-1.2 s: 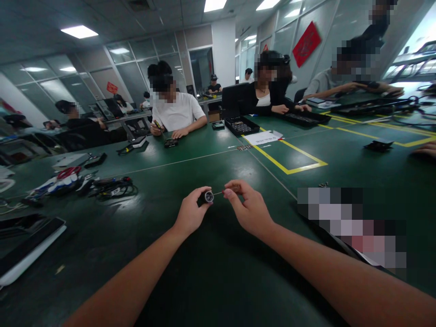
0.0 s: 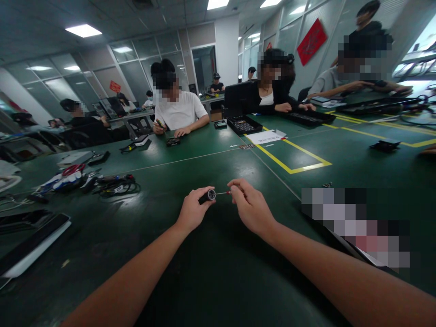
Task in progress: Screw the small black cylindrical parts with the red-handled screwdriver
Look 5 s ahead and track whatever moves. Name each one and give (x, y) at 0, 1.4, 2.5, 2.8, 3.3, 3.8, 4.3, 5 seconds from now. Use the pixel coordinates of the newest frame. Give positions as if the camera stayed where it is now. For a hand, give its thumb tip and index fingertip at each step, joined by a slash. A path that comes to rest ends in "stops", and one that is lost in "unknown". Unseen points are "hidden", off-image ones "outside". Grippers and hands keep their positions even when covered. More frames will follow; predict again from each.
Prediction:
red-handled screwdriver: (230, 193) (231, 190) (232, 189) (235, 187) (235, 188) (234, 189) (234, 188) (236, 182)
small round metal insert: (211, 194) (214, 196) (217, 198) (216, 198) (216, 198) (217, 198) (217, 198) (224, 198)
left hand: (212, 200)/(215, 188) (215, 202)/(218, 191) (216, 204)/(220, 191) (216, 204)/(219, 191) (216, 204)/(219, 191) (216, 205)/(219, 191) (216, 204)/(219, 191) (209, 192)/(208, 181)
right hand: (233, 186)/(226, 189) (235, 184)/(234, 184) (237, 182)/(234, 185) (240, 181)/(237, 184) (239, 181)/(236, 185) (237, 183)/(234, 186) (237, 183)/(234, 186) (237, 181)/(233, 175)

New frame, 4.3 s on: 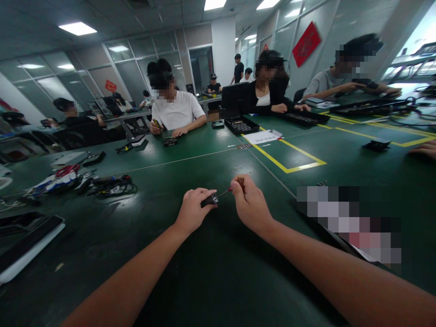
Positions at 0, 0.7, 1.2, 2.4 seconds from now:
red-handled screwdriver: (231, 188) (233, 181) (231, 179) (231, 185)
small black cylindrical part: (210, 200) (202, 190) (214, 195) (156, 197)
left hand: (214, 204)/(217, 191) (207, 192)/(206, 181) (221, 198)/(221, 197) (160, 188)/(163, 191)
right hand: (234, 182)/(231, 186) (234, 180)/(230, 175) (231, 184)/(227, 177) (228, 188)/(223, 181)

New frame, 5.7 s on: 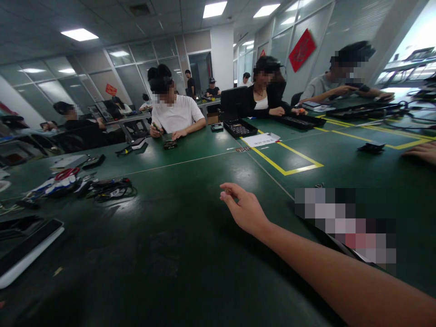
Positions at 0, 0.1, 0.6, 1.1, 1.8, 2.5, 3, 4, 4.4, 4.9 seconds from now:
small black cylindrical part: hidden hidden (72, 237) (186, 188) (207, 195) stops
small round metal insert: hidden hidden hidden (187, 188) (210, 194) (210, 194) (210, 195) (212, 197) (213, 198) (211, 195)
right hand: (223, 194)/(219, 188) (223, 193)/(219, 188) (222, 194)/(218, 188) (226, 193)/(219, 185) (224, 193)/(222, 187) (226, 189)/(225, 186) (230, 184)/(224, 191) (233, 189)/(227, 183) (232, 186)/(227, 184) (234, 188)/(230, 186)

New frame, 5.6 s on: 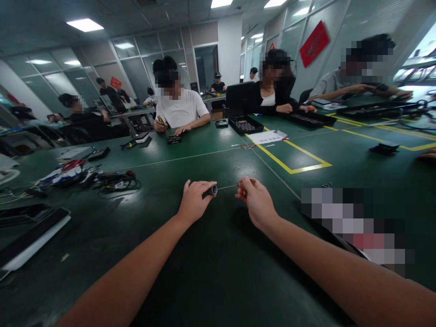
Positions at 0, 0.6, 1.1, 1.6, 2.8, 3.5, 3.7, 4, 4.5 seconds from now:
small round metal insert: (215, 190) (216, 190) (216, 191) (214, 193) (215, 194) (215, 194) (212, 192) (214, 192) (225, 201)

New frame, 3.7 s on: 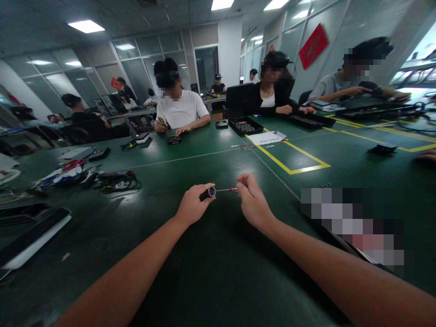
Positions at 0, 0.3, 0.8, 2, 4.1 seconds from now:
red-handled screwdriver: (232, 189) (237, 186) (239, 182) stops
small round metal insert: (212, 192) (214, 192) (225, 201) (215, 194) hidden
left hand: (212, 197)/(215, 186) (212, 196)/(216, 185) (211, 195)/(212, 186) (217, 198)/(217, 195) unknown
right hand: (238, 184)/(236, 181) (242, 175)/(239, 184) (245, 173)/(242, 179) (236, 179)/(233, 176) (233, 181)/(230, 181)

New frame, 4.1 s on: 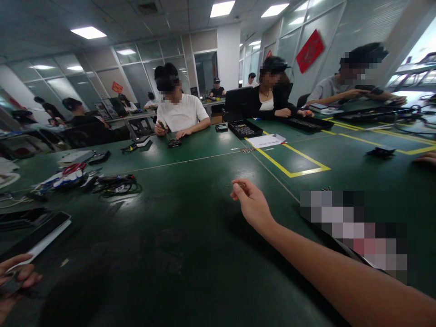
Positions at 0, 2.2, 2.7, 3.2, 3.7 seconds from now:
red-handled screwdriver: (239, 185) (239, 186) (232, 197) (236, 187) (235, 186)
small black cylindrical part: hidden (73, 240) (200, 191) (211, 196) (211, 194)
right hand: (234, 184)/(231, 184) (233, 187)/(229, 184) (231, 186)/(231, 195) (241, 180)/(237, 183) (239, 182)/(236, 183)

